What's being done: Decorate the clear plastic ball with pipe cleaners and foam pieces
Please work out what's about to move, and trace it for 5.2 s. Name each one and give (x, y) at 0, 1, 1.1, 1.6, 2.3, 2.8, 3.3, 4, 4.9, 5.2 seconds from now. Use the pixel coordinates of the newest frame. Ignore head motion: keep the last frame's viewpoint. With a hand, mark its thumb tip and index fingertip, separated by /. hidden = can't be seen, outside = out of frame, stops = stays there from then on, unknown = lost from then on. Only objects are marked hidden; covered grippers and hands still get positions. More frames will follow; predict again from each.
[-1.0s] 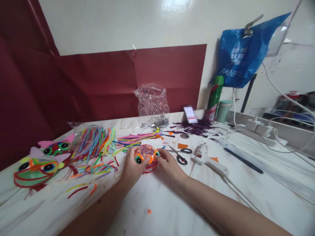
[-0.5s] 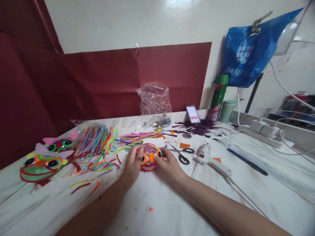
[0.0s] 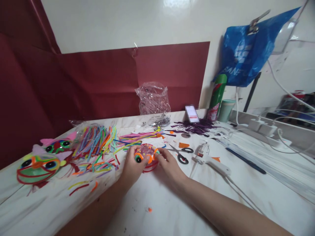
round orange foam piece: (150, 159) (151, 159) (151, 160) (161, 160) (165, 166) (165, 166) (165, 166) hidden hidden hidden
white hot glue gun: (207, 159) (207, 159) (207, 159) (207, 159) (207, 159) (204, 155) (196, 131) (161, 160) stops
left hand: (147, 156)/(141, 148) (148, 156)/(142, 148) (148, 158)/(142, 148) (149, 163)/(141, 144) (149, 159)/(140, 143) (149, 160)/(140, 144) (149, 160)/(140, 145) (151, 163)/(142, 146) stops
right hand: (155, 154)/(155, 152) (153, 161)/(155, 162) (154, 161)/(156, 163) (164, 161)/(165, 161) (218, 127)/(215, 130) (209, 160)/(211, 159) (201, 141)/(195, 139) (181, 175)/(173, 175) (179, 178)/(172, 180) (179, 177)/(170, 179)

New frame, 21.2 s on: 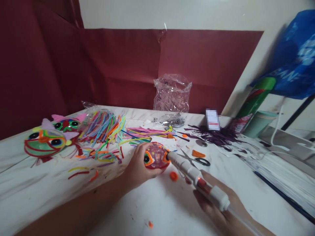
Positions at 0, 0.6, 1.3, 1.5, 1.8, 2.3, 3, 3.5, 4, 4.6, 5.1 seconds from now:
round orange foam piece: (174, 176) (174, 176) (176, 173) (176, 173) (169, 185) (168, 185) (169, 180) (167, 180) (167, 177) (169, 168) (164, 165)
white hot glue gun: (198, 179) (223, 172) (228, 177) stops
left hand: (161, 169)/(153, 146) (159, 165)/(151, 144) (160, 165)/(152, 142) (157, 165)/(160, 155) (167, 178)/(165, 183) (170, 178)/(168, 186) (166, 173)/(160, 184) (163, 171)/(160, 181) (167, 174)/(162, 178) (157, 167)/(158, 147) (157, 166)/(157, 146)
right hand: (200, 186)/(194, 185) (231, 176)/(231, 177) (173, 174)/(175, 182) (170, 171)/(174, 188) (158, 186)/(169, 200) (165, 188)/(161, 177) (168, 180)/(170, 182) (170, 176)/(170, 182) (168, 178)/(169, 179) (169, 165)/(173, 171) (164, 163)/(169, 170)

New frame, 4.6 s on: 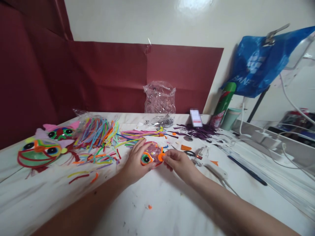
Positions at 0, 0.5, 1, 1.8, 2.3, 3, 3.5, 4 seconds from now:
left hand: (152, 161)/(151, 144) (151, 160)/(150, 144) (153, 156)/(149, 144) (153, 163)/(150, 144) (153, 162)/(151, 144) (154, 156)/(151, 147) (151, 154)/(147, 145) (149, 147)/(148, 144)
right hand: (161, 156)/(165, 162) (157, 156)/(162, 161) (159, 160)/(161, 162) (159, 159)/(157, 159) (160, 159)/(159, 163) (159, 158)/(162, 160) (158, 156)/(161, 148) (156, 156)/(158, 147)

